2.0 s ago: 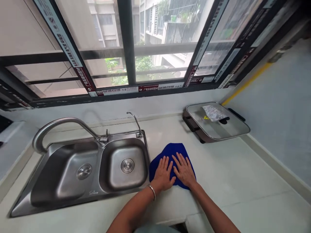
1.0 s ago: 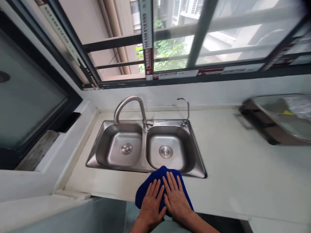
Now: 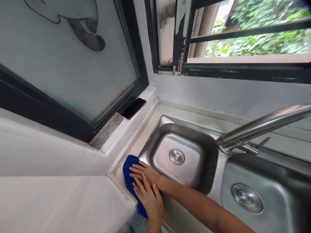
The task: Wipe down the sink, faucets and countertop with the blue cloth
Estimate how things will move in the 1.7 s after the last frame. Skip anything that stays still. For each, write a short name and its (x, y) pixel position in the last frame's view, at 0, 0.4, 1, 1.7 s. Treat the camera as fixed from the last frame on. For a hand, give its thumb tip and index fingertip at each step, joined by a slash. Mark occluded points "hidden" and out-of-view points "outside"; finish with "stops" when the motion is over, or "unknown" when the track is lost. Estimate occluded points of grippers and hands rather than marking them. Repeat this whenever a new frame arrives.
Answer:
blue cloth: (135, 181) (136, 163) (158, 116) (198, 120)
left hand: (152, 185)/(143, 176) (146, 157)/(138, 150) (164, 118)/(163, 113) (197, 128)/(201, 119)
right hand: (137, 184)/(130, 176) (137, 158)/(132, 152) (165, 115)/(163, 110) (200, 129)/(203, 118)

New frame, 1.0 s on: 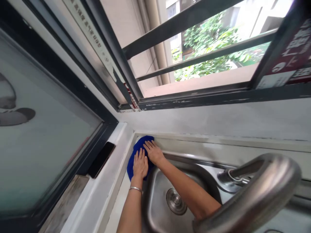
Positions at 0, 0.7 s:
blue cloth: (139, 155) (182, 152)
left hand: (146, 156)/(144, 149) (184, 164)/(185, 150)
right hand: (147, 152)/(144, 145) (188, 163)/(186, 149)

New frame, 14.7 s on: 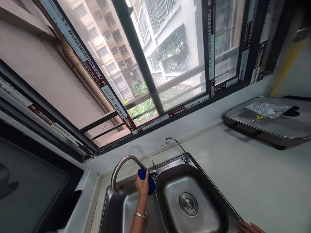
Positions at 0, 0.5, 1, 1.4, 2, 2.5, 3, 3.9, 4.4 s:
blue cloth: (147, 181) (123, 181) (120, 168) (123, 168) (124, 166) (136, 167) (145, 172) (147, 168) (141, 165)
left hand: (146, 171)/(141, 170) (127, 167)/(118, 162) (119, 156)/(117, 158) (114, 157)/(114, 155) (128, 160)/(128, 152) (141, 168)/(141, 163) (152, 167)/(148, 167) (150, 165)/(146, 163) (144, 159)/(139, 157)

